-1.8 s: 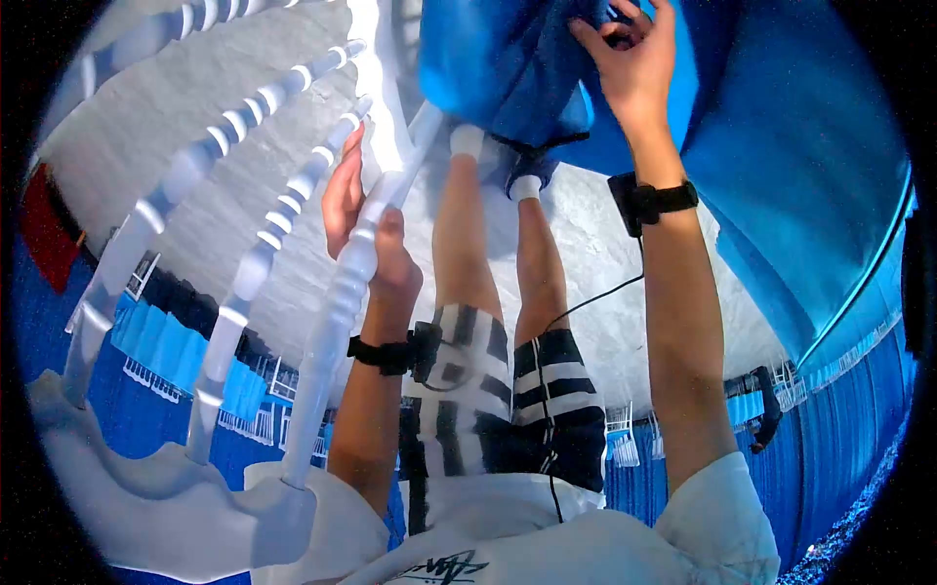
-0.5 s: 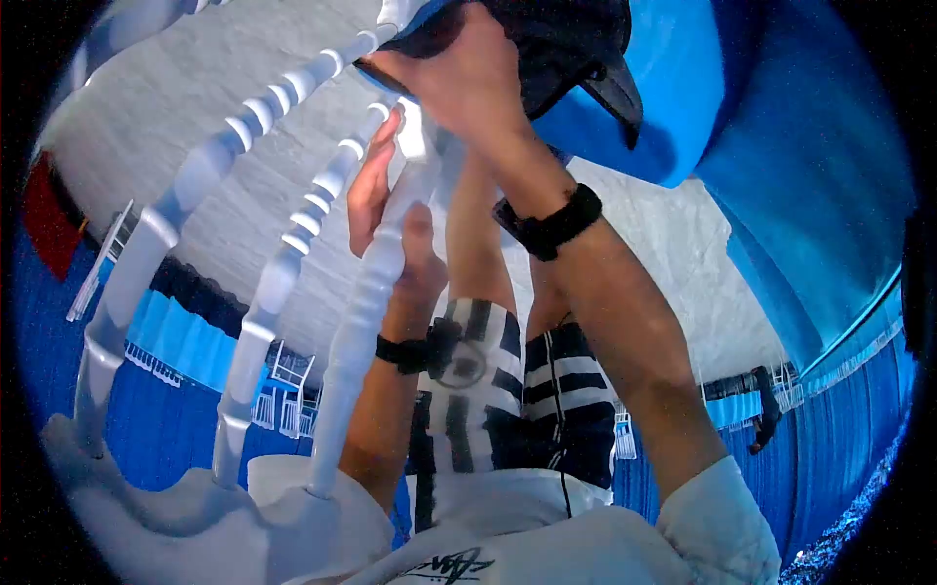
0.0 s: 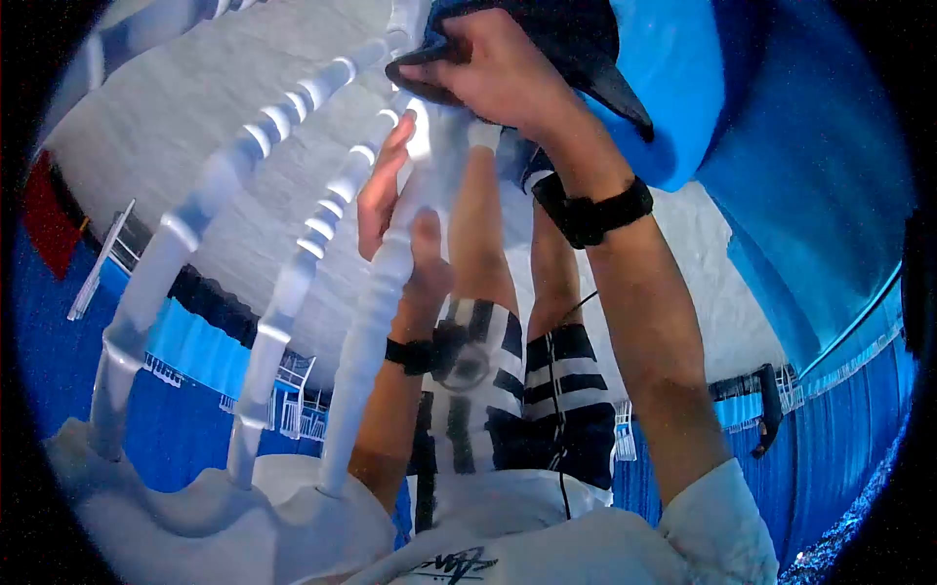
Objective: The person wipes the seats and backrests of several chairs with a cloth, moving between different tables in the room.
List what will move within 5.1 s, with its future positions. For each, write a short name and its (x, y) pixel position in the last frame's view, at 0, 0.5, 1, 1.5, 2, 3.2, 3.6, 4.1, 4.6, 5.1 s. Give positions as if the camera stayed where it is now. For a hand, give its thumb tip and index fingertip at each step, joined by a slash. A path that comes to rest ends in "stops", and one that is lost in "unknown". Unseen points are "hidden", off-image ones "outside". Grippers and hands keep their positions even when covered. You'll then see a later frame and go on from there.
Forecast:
blue and dark gray cleaning cloth: (556, 44) (557, 44) (539, 36) (522, 47) (522, 29) (523, 55) (521, 47) (522, 40) (541, 31) (469, 65)
left hand: (429, 205)/(400, 150) (423, 212)/(398, 157) (414, 204)/(393, 155) (412, 214)/(389, 163) (405, 200)/(379, 144) (414, 197)/(391, 145) (411, 194)/(390, 147) (462, 175)/(398, 153) (415, 182)/(399, 152) (412, 192)/(400, 150)
right hand: (391, 86)/(427, 64) (388, 78)/(430, 64) (383, 74)/(407, 60) (389, 106)/(418, 107) (387, 87)/(412, 60) (384, 114)/(429, 97) (387, 110)/(427, 102) (424, 109)/(458, 111) (367, 9)/(422, 6) (359, 12)/(396, 10)

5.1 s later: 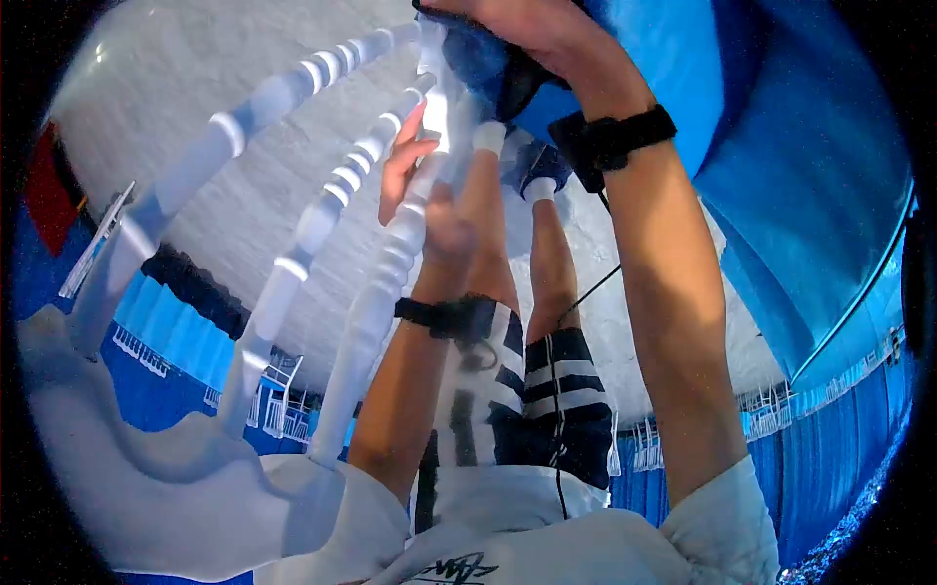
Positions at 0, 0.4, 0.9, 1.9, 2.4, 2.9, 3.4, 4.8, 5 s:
blue and dark gray cleaning cloth: (505, 66) (584, 47) (519, 52) (589, 25) (527, 40) (510, 24) (506, 37) (532, 23) outside
left hand: (450, 172)/(436, 135) (455, 172)/(442, 140) (460, 170)/(452, 136) (454, 173)/(451, 141) (455, 175)/(453, 145) (454, 180)/(447, 148) (451, 180)/(437, 146) (478, 172)/(443, 129) (464, 175)/(435, 142)
right hand: (413, 4)/(441, 7) outside outside/(505, 3) outside outside outside outside outside outside

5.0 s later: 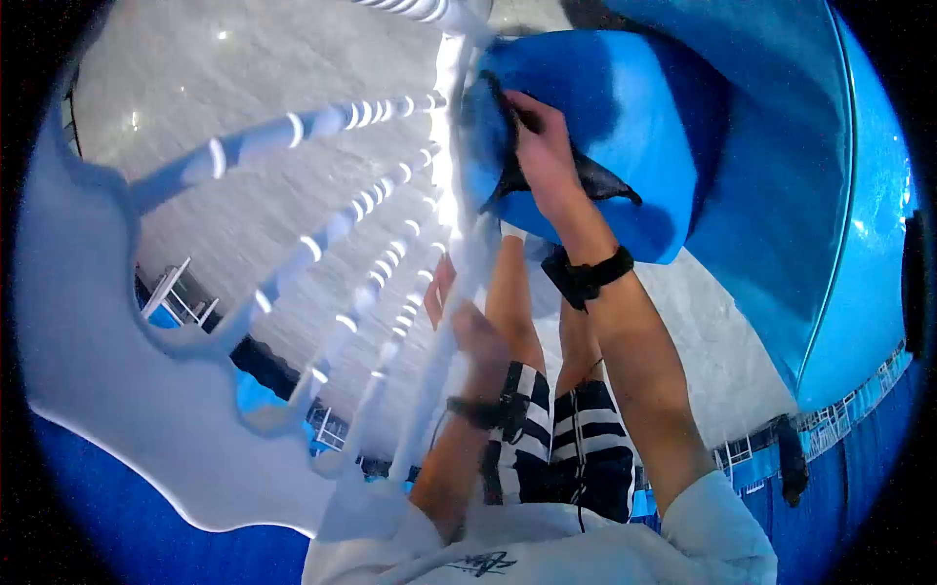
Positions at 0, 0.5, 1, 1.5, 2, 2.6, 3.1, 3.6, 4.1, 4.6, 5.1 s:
blue and dark gray cleaning cloth: (505, 146) (478, 133) (463, 127) (468, 131) (460, 128) (456, 94) (470, 104) (472, 109) (490, 133) (507, 128) (467, 128)
left hand: (466, 293)/(447, 266) (551, 264)/(527, 223) (353, 42)/(335, 67) (327, 57)/(360, 95) (314, 72)/(347, 105) (337, 50)/(355, 82) (343, 60)/(363, 90) (332, 60)/(354, 84) (431, 183)/(385, 156) (424, 158)/(341, 154) (355, 151)/(364, 137)
right hand: (486, 100)/(486, 101) (411, 65)/(442, 81) (412, 75)/(422, 82) (394, 73)/(416, 83) (433, 76)/(439, 87) (408, 27)/(422, 47) (411, 29)/(426, 44) (400, 39)/(435, 46) (528, 127)/(508, 116) (381, 116)/(427, 86) (467, 113)/(462, 77)

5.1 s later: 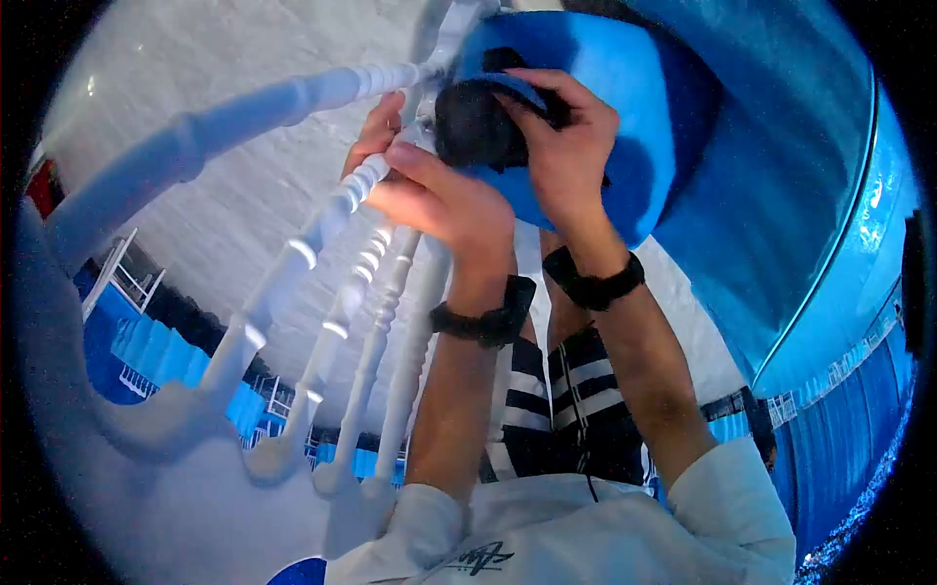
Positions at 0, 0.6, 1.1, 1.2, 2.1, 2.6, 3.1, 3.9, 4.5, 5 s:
blue and dark gray cleaning cloth: (490, 124) (467, 70) (535, 63) (542, 62) (425, 85) (526, 62) (423, 95) (387, 126) (367, 96) (483, 67)
left hand: (386, 145)/(385, 124) (428, 138)/(366, 125) (453, 140)/(396, 105) (453, 139)/(392, 107) (426, 133)/(398, 117) (418, 136)/(396, 94) (426, 147)/(369, 109) (420, 141)/(386, 112) (444, 135)/(382, 106) (497, 168)/(389, 136)
right hand: (492, 108)/(495, 70) (448, 84)/(408, 59) (424, 87)/(417, 51) (438, 88)/(422, 53) (442, 83)/(393, 41) (384, 88)/(377, 53) (440, 77)/(386, 28) (316, 104)/(357, 85) (361, 82)/(355, 42) (476, 87)/(459, 44)

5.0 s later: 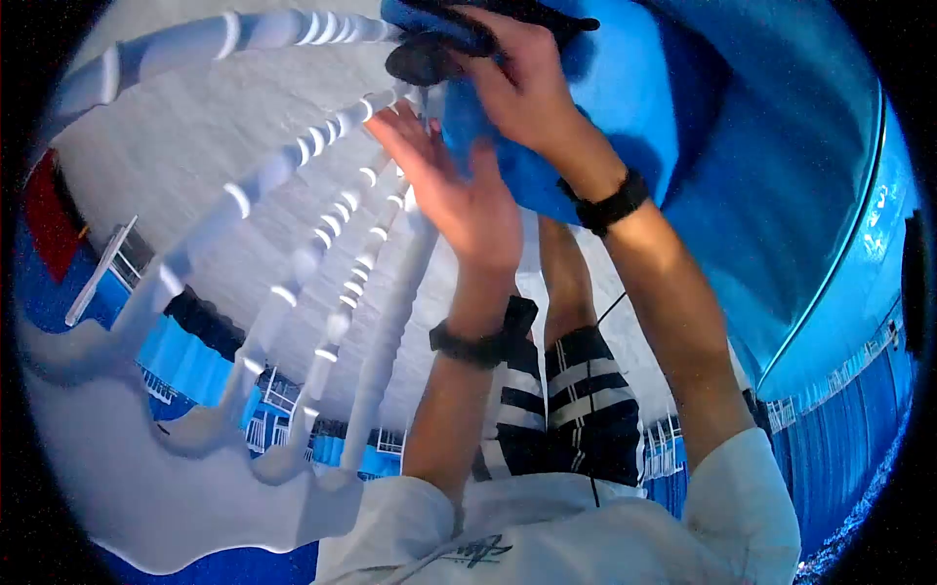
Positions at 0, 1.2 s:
blue and dark gray cleaning cloth: (461, 37) (437, 47)
left hand: (477, 141)/(363, 109) (456, 218)/(405, 178)
right hand: (454, 58)/(435, 13) (386, 105)/(341, 80)

